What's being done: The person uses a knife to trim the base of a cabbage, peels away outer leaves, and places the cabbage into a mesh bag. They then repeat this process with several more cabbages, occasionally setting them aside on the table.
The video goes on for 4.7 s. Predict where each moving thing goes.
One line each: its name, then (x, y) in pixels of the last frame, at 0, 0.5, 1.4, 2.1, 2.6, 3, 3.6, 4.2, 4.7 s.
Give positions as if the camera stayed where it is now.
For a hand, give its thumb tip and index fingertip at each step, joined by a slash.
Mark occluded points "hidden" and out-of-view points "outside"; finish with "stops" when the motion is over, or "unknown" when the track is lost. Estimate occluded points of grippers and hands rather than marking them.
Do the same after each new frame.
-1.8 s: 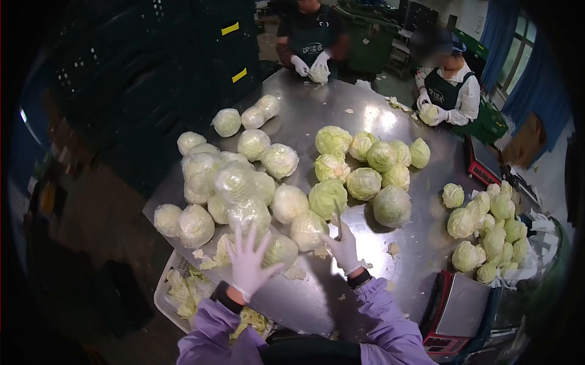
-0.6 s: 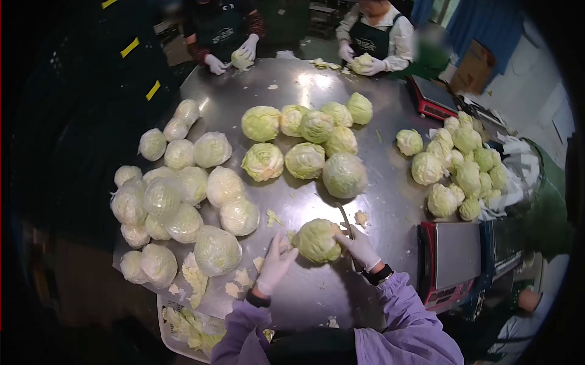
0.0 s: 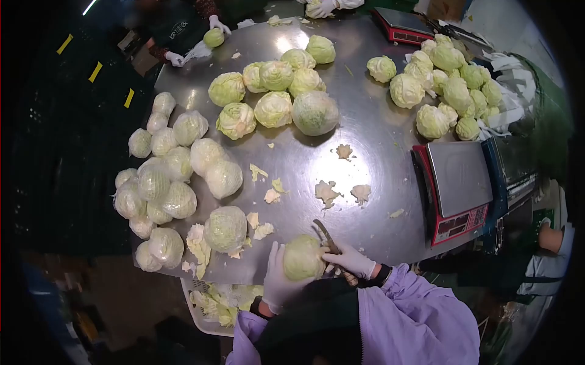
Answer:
knife: (331, 245) (318, 250) (322, 248) (333, 237) (313, 250) (303, 254) (300, 249) (308, 245) (310, 240)
large green cabbage: (303, 258) (301, 256) (307, 259) (306, 270) (297, 262) (285, 267) (286, 265) (288, 263) (282, 267)
green outer cabbage leaves: hidden hidden hidden (309, 236) (288, 227) stops
left hand: (313, 278)/(283, 246) (309, 266)/(275, 248) (311, 264)/(283, 240) (301, 280)/(281, 257) (285, 266)/(272, 250) (296, 275)/(265, 256) (297, 274)/(269, 253) (303, 276)/(280, 254) (299, 276)/(269, 255)
right hand: (322, 255)/(319, 248) (330, 265)/(330, 260) (322, 256)/(321, 238) (322, 246)/(334, 227) (315, 262)/(315, 238) (309, 259)/(304, 248) (295, 263)/(300, 249) (312, 267)/(314, 264) (311, 253)/(320, 257)

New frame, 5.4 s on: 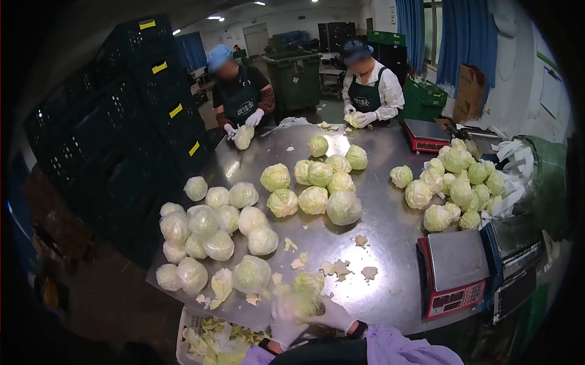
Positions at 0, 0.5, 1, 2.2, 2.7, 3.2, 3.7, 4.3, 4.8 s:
knife: (320, 297) (319, 296) (332, 286) (320, 291) (303, 288) (318, 264) (316, 291) (319, 289) hidden
large green cabbage: (298, 307) (270, 307) (262, 302) (302, 298) (301, 294) (308, 292) (300, 297) (298, 296) (295, 299)
green outer cabbage leaves: (309, 283) (309, 283) (313, 295) (318, 286) (313, 279) (308, 271) (292, 279) stops
left hand: (309, 324)/(292, 298) (270, 311)/(257, 300) (243, 305)/(258, 294) (308, 312)/(283, 293) (309, 300)/(288, 283) (310, 301)/(290, 281) (310, 307)/(284, 289) (307, 305)/(282, 290) (297, 308)/(278, 292)
right hand: (308, 316)/(318, 297) (314, 312)/(315, 310) (322, 300)/(326, 287) (323, 302)/(325, 295) (310, 294)/(310, 279) (322, 270)/(322, 266) (314, 299)/(321, 282) (316, 297)/(317, 283) (313, 294)/(315, 281)

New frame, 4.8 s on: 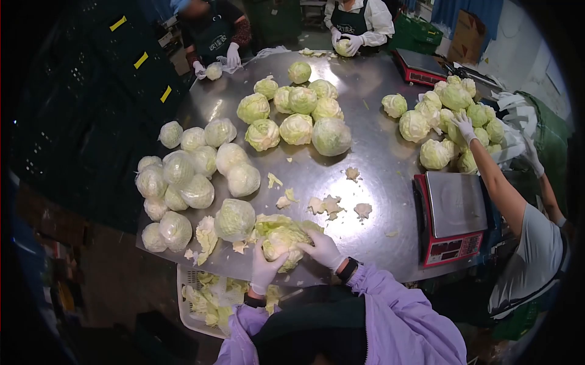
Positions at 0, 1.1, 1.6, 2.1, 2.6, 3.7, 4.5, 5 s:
knife: hidden (286, 229) (324, 213) (365, 194) (403, 174) hidden (328, 240) (323, 243)
large green cabbage: (282, 245) (253, 272) (324, 217) (446, 127) stops
pale green cabbage: (296, 130) (296, 130) (296, 130) (296, 130) (296, 130) (293, 154) (304, 250) (308, 247)
green outer cabbage leaves: (276, 224) (290, 243) (311, 250) (300, 236) (287, 261) hidden hidden hidden
left hand: (286, 256)/(264, 238) (230, 274)/(242, 262) (305, 220)/(301, 197) (321, 243)/(313, 215) (303, 264)/(294, 241) (283, 189)/(275, 179) (306, 262)/(289, 230) (323, 254)/(298, 229)
right hand: (302, 239)/(303, 224) (287, 239)/(289, 231) (342, 213)/(327, 213) (465, 130)/(454, 129) (399, 151)/(397, 147) (299, 184)/(298, 168) (320, 254)/(321, 242) (330, 261)/(334, 259)

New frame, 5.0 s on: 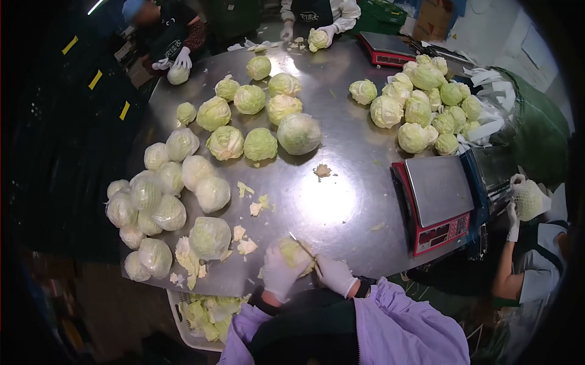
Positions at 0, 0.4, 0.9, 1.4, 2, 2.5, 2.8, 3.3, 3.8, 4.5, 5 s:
knife: (306, 250) (303, 239) (300, 258) (288, 249) (302, 227) (278, 262) (287, 239) (286, 247) (282, 263) (261, 274) (257, 264)
pale green cabbage: (292, 256) (295, 256) (279, 268) (285, 261) (290, 260) (282, 266) (297, 265) (285, 271) (276, 275) (271, 276) (268, 277)
left hand: (308, 263)/(278, 241) (307, 263)/(280, 237) (279, 271)/(260, 256) (288, 258)/(268, 248) (291, 263)/(271, 247) (284, 272)/(265, 258) (298, 274)/(277, 251) (279, 287)/(265, 260) (289, 287)/(264, 265) (280, 290)/(261, 270) (275, 287)/(257, 262)
right hand: (316, 268)/(320, 264) (315, 256)/(315, 250) (306, 271)/(299, 262) (300, 257)/(300, 244) (311, 237)/(312, 236) (289, 271)/(286, 248) (293, 253)/(300, 244) (294, 269)/(293, 253) (289, 276)/(276, 259) (277, 285)/(271, 269) (265, 268)/(266, 259)

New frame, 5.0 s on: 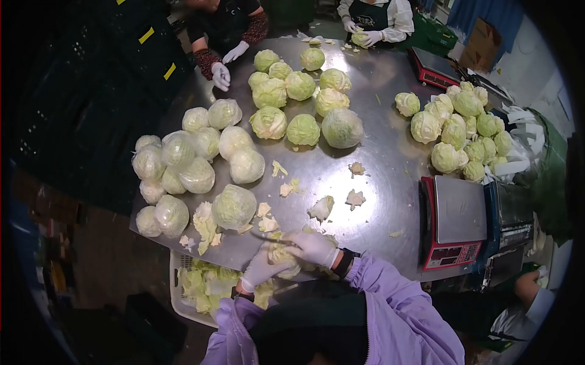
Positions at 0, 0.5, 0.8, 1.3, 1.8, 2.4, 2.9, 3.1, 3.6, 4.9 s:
knife: (279, 241) (288, 242) (304, 225) (305, 225) (295, 225) (302, 223) (324, 205) (307, 227) (295, 224) (289, 239)
pale green cabbage: (283, 257) (288, 265) (267, 250) (290, 241) (290, 238) (294, 236) (287, 245) (294, 240) (298, 242) (288, 250)
left hand: (290, 268)/(276, 241) (297, 284)/(282, 249) (250, 250)/(257, 239) (290, 249)/(269, 229) (303, 246)/(277, 223) (303, 245)/(279, 221) (291, 260)/(271, 231) (302, 251)/(279, 227) (310, 255)/(291, 231) (297, 262)/(282, 238)
right hand: (286, 246)/(288, 238) (287, 251)/(284, 241) (303, 241)/(302, 235) (301, 250)/(301, 226) (303, 234)/(305, 221) (307, 227)/(306, 219) (318, 221)/(322, 210) (312, 238)/(319, 208) (302, 233)/(308, 222) (299, 247)/(298, 232)

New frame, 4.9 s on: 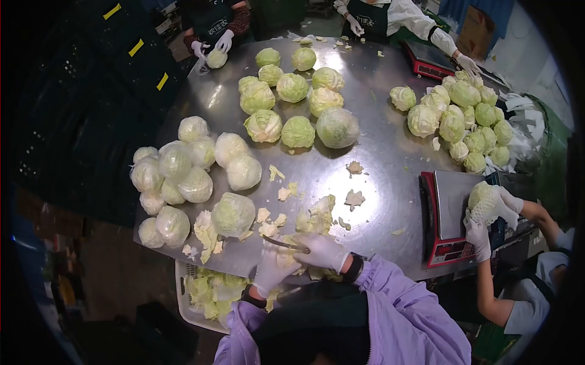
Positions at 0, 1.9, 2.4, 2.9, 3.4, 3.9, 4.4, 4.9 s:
knife: (289, 245) (343, 215) (441, 160) (474, 141) (393, 128) (279, 124) (318, 171) (327, 252)
pale green cabbage: (289, 255) (297, 226) (447, 134) (473, 135) stops
small green cabbage: (298, 132) (298, 132) (298, 132) (298, 132) (298, 132) (295, 133) (292, 192) (303, 245)
pale cabbage leaf trimmings: (316, 224) (316, 224) (330, 243) (331, 229) (299, 257) (249, 302) hidden hidden
left hand: (298, 267)/(282, 243) (277, 226)/(294, 213) (332, 222)/(323, 194) (350, 253)/(348, 215) (302, 271)/(299, 244) (248, 285)/(234, 270) (299, 208)/(279, 193) (310, 251)/(288, 226)
right hand: (299, 252)/(298, 237) (335, 234)/(327, 225) (463, 142)/(452, 140) (477, 130)/(463, 127) (308, 229)/(306, 213) (283, 140)/(283, 122) (311, 178)/(314, 172) (321, 253)/(317, 263)

